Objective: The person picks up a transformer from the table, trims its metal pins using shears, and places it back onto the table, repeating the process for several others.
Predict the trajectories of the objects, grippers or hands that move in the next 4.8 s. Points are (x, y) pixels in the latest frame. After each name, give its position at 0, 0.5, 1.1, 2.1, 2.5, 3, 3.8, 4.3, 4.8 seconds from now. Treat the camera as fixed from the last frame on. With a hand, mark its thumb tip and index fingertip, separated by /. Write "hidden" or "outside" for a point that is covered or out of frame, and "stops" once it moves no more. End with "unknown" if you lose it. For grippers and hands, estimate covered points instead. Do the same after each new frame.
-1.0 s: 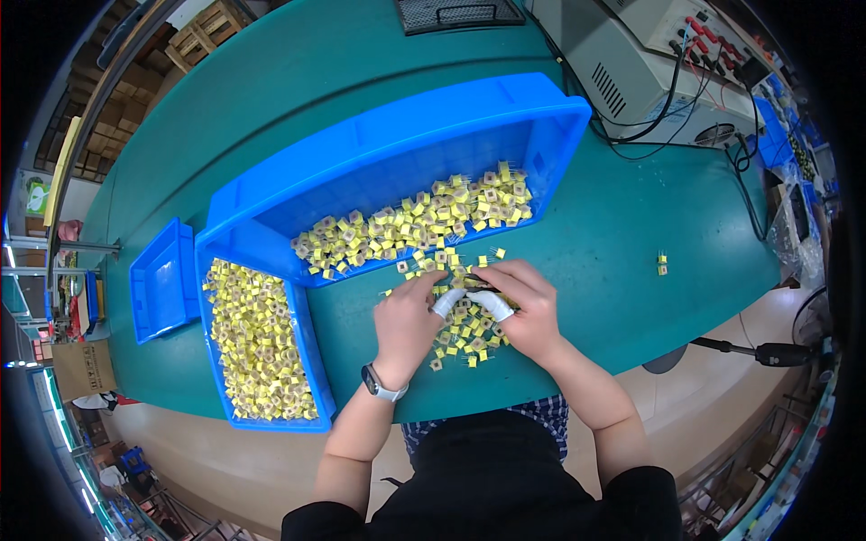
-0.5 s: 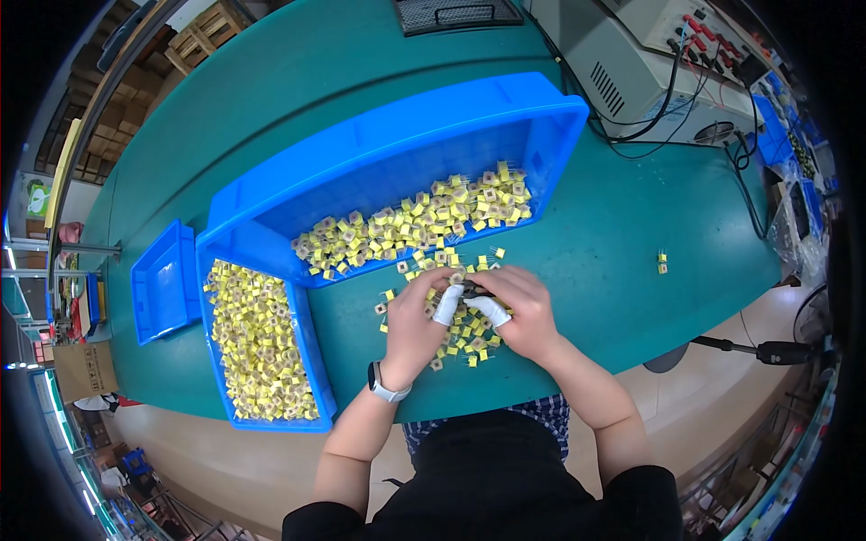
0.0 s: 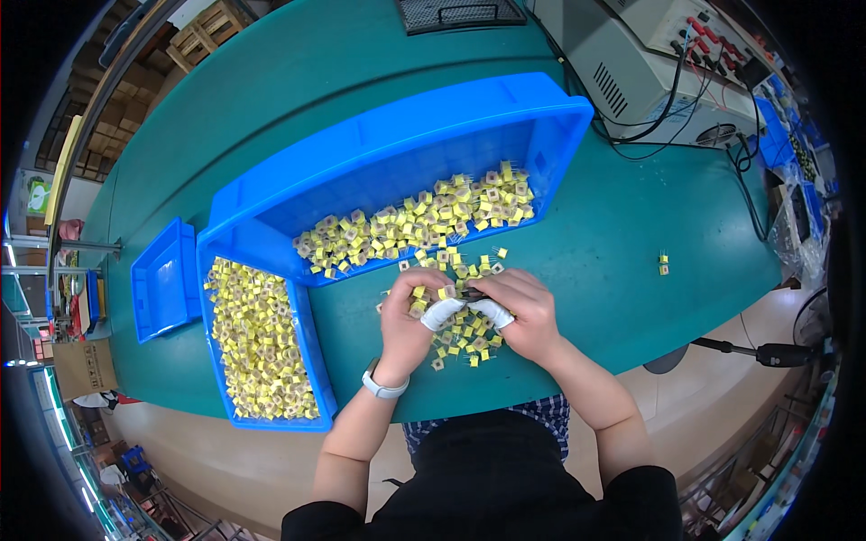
small dark metal shears: (474, 295) (471, 297) (472, 296) (468, 297) (469, 297) (490, 278) (482, 285) (478, 292) (476, 294)
left hand: (459, 301)/(438, 283) (463, 307)/(441, 288) (464, 309)/(443, 289) (445, 290)/(446, 289) (424, 279)/(444, 289) (436, 283)/(433, 272) (453, 298)/(452, 296) (452, 295)/(454, 281) (441, 295)/(453, 283)
right hand: (474, 308)/(473, 283) (474, 308)/(472, 286) (476, 306)/(474, 285) (471, 309)/(467, 286) (474, 307)/(466, 286) (482, 293)/(485, 264) (477, 297)/(476, 270) (473, 303)/(475, 278) (472, 307)/(472, 281)

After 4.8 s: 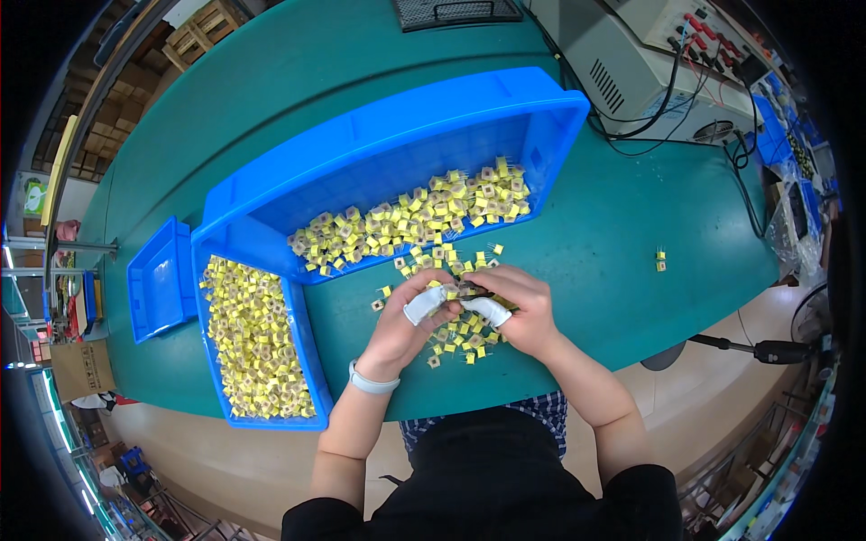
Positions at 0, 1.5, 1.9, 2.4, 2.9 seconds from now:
left hand: (437, 292)/(450, 280) (444, 295)/(442, 277) (444, 296)/(439, 283) (443, 295)/(439, 282) (425, 279)/(442, 279)

